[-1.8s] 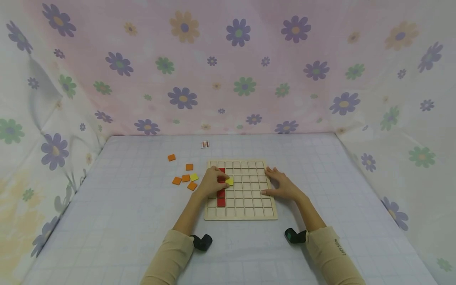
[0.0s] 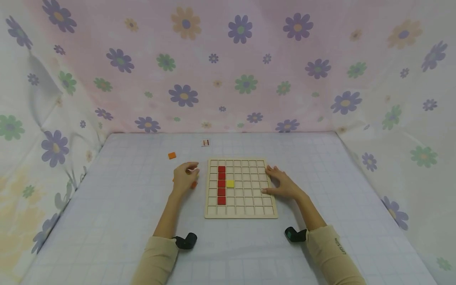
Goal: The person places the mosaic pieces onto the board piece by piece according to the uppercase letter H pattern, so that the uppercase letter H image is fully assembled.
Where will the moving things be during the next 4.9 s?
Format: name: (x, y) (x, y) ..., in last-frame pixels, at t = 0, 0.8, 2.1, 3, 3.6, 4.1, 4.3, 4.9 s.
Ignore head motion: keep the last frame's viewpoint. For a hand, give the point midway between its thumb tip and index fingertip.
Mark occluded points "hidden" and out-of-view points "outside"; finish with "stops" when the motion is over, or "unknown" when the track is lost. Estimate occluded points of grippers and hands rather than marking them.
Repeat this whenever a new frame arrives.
yellow square tile: (195, 176) (195, 176) (196, 176) (214, 174) (236, 180) (239, 183) stops
left hand: (202, 168) (193, 166) (199, 178) (218, 176) (240, 182) (242, 185) stops

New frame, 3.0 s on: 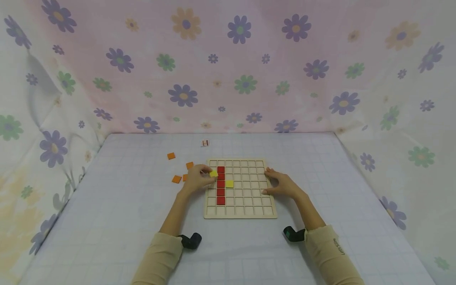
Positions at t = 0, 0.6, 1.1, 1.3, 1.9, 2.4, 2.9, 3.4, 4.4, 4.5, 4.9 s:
yellow square tile: (214, 174) (235, 180) (238, 183) stops
orange square tile: (190, 165) (190, 165) (190, 165) (190, 165) (190, 165) (190, 165) (190, 165) (188, 165) (240, 168) (242, 168) (246, 169)
left hand: (217, 176) (239, 182) (241, 185) (241, 185) (243, 186) (234, 175) (197, 162) (193, 165) (248, 169) (249, 169) (253, 171)

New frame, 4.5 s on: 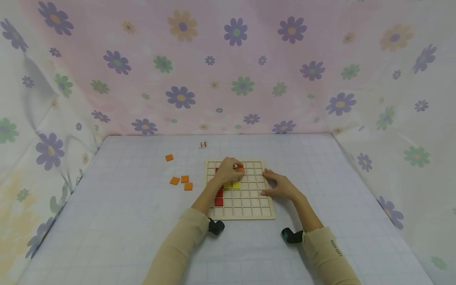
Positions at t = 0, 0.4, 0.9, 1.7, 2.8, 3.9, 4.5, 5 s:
orange square tile: (169, 158) (169, 158) (169, 158) (169, 158) (168, 158) (172, 158) (208, 162) (234, 168)
left hand: (247, 170) (251, 172) (248, 171) (228, 157) (175, 158) (178, 159) (213, 163) (240, 170)

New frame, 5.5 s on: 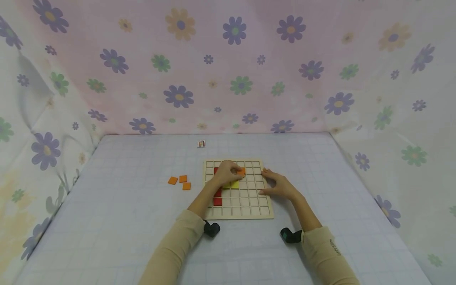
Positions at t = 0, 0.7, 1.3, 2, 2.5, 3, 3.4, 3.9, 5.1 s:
orange square tile: (172, 180) (172, 180) (172, 180) (172, 180) (172, 180) (172, 180) (174, 179) (197, 174) (243, 181)
left hand: (247, 175) (248, 176) (247, 179) (243, 174) (199, 168) (176, 180) (177, 180) (200, 176) (247, 182)

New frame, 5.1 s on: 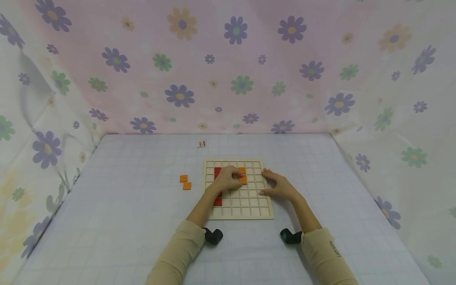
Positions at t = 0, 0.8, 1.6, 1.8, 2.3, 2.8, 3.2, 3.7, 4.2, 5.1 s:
left hand: (247, 182) (249, 185) (235, 175) (243, 178) (252, 185) (251, 184) (250, 182) (253, 185) (252, 186) (241, 178)

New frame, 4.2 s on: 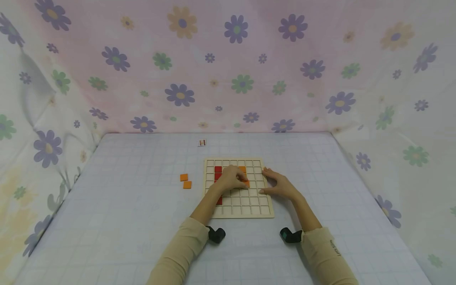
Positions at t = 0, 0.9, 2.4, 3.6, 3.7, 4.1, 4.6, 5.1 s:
orange square tile: (184, 177) (184, 177) (194, 174) (244, 186) (244, 187) (245, 190) stops
left hand: (252, 185) (241, 177) (201, 175) (253, 188) (252, 188) (251, 191) (249, 193) (247, 190)

